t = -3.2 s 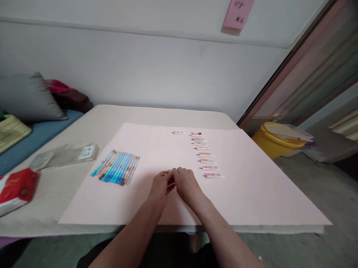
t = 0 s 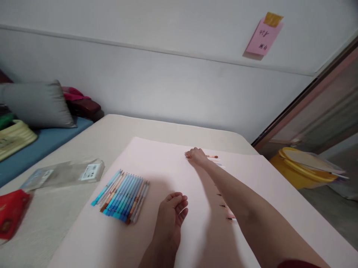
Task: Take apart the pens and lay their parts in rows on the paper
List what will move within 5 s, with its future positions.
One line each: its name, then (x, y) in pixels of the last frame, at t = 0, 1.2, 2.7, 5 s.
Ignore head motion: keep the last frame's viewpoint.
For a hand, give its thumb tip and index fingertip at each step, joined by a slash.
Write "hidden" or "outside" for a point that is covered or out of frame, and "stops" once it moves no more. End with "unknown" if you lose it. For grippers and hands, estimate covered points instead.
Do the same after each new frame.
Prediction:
left hand: (183, 197)/(180, 194) (181, 165)/(183, 165) (186, 154)/(186, 156) unknown
right hand: (190, 157)/(189, 158) (197, 188)/(193, 188) stops

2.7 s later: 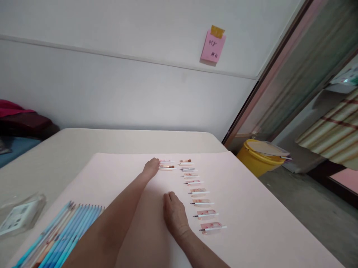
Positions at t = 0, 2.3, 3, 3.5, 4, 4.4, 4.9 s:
pale lavender pen: (97, 235) (97, 235) (97, 235) (107, 224) (125, 225) (135, 232) (140, 231)
right hand: (168, 202)/(165, 203) (168, 202)/(165, 201) (165, 204)/(163, 202) (164, 203)/(162, 202) (147, 224)/(141, 230) (141, 232)/(139, 247) (142, 239)/(143, 255)

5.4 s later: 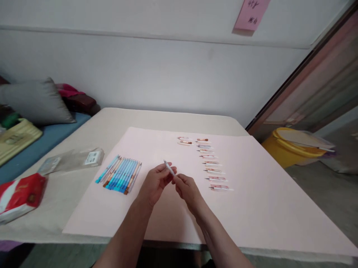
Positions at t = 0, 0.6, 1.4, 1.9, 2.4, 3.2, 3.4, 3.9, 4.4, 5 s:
pale lavender pen: (171, 170) (173, 176) (169, 172) (170, 171) (170, 170) (154, 164) (160, 167) (167, 168) (159, 164) (173, 170)
left hand: (170, 168)/(171, 165) (169, 168)/(167, 168) (167, 166)/(165, 167) (166, 165)/(167, 162) (167, 168)/(167, 166) (154, 162)/(151, 164) (159, 165)/(157, 166) (166, 166)/(164, 166) (160, 165)/(158, 165) (175, 172)/(174, 171)
right hand: (173, 177)/(173, 185) (177, 175)/(173, 184) (178, 175)/(173, 183) (175, 179)/(176, 184) (176, 179)/(178, 183) (181, 177)/(183, 180) (185, 171)/(186, 175) (185, 175)/(187, 177) (192, 173)/(195, 173) (187, 174)/(189, 175)

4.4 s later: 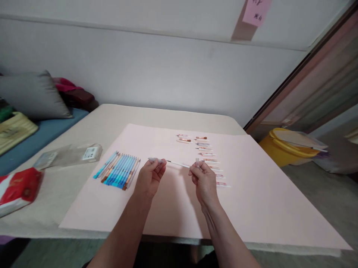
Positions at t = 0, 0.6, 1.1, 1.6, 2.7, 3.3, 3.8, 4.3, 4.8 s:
pale lavender pen: (158, 161) (172, 166) (169, 170) (175, 174) (173, 170) (179, 154) (182, 147) stops
left hand: (159, 160)/(158, 160) (174, 167)/(173, 166) (170, 166)/(168, 168) (178, 173)/(176, 173) (178, 173)/(176, 172) (156, 162)/(153, 161) (153, 160)/(151, 158) stops
right hand: (191, 168)/(194, 169) (186, 170)/(188, 170) (181, 173)/(182, 174) (184, 171)/(181, 168) (178, 175)/(177, 168) (184, 157)/(182, 153) (185, 147)/(183, 145) (185, 150)/(183, 148) (185, 146)/(184, 146)

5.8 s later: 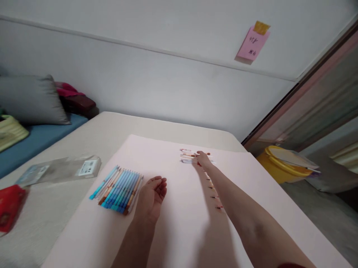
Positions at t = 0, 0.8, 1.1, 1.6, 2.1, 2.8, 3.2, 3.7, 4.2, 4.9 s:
pale blue and white pen: (136, 194) (136, 194) (136, 194) (136, 194) (153, 186) (184, 194) (183, 196) stops
left hand: (161, 181)/(159, 178) (166, 183)/(164, 180) (165, 182)/(163, 179) (138, 192)/(138, 193) (147, 194)/(146, 197) (176, 184)/(176, 179) (179, 185)/(176, 190) (177, 184)/(176, 185) (178, 186)/(176, 183) (178, 187)/(175, 182)
right hand: (194, 154)/(195, 154) (176, 185)/(173, 181) (173, 210)/(168, 207) (183, 211)/(178, 208) (182, 217)/(178, 215) (187, 202)/(182, 206) (183, 203)/(185, 212) (183, 202)/(186, 213) stops

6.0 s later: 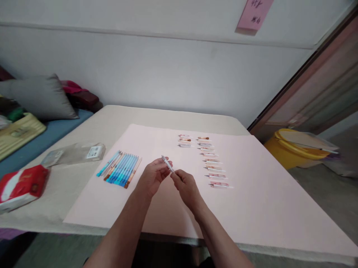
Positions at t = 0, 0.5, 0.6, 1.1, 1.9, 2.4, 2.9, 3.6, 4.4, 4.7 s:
pale blue and white pen: (169, 166) (169, 167) (168, 166) (160, 162) (163, 164) (156, 161) (171, 166) (172, 170) (175, 169) (175, 168)
left hand: (169, 163)/(168, 158) (168, 163)/(168, 159) (167, 162)/(166, 160) (159, 158)/(157, 159) (162, 161)/(159, 161) (159, 161)/(158, 161) (173, 167)/(172, 166) (173, 170)/(172, 171) (179, 172)/(179, 171) (179, 171)/(177, 169)
right hand: (174, 173)/(175, 183) (173, 174)/(175, 183) (173, 174)/(174, 182) (177, 172)/(179, 172) (184, 169)/(187, 168) (191, 166)/(195, 165) (183, 171)/(185, 171) (183, 171)/(180, 169) (179, 174)/(177, 167) (179, 173)/(178, 165)

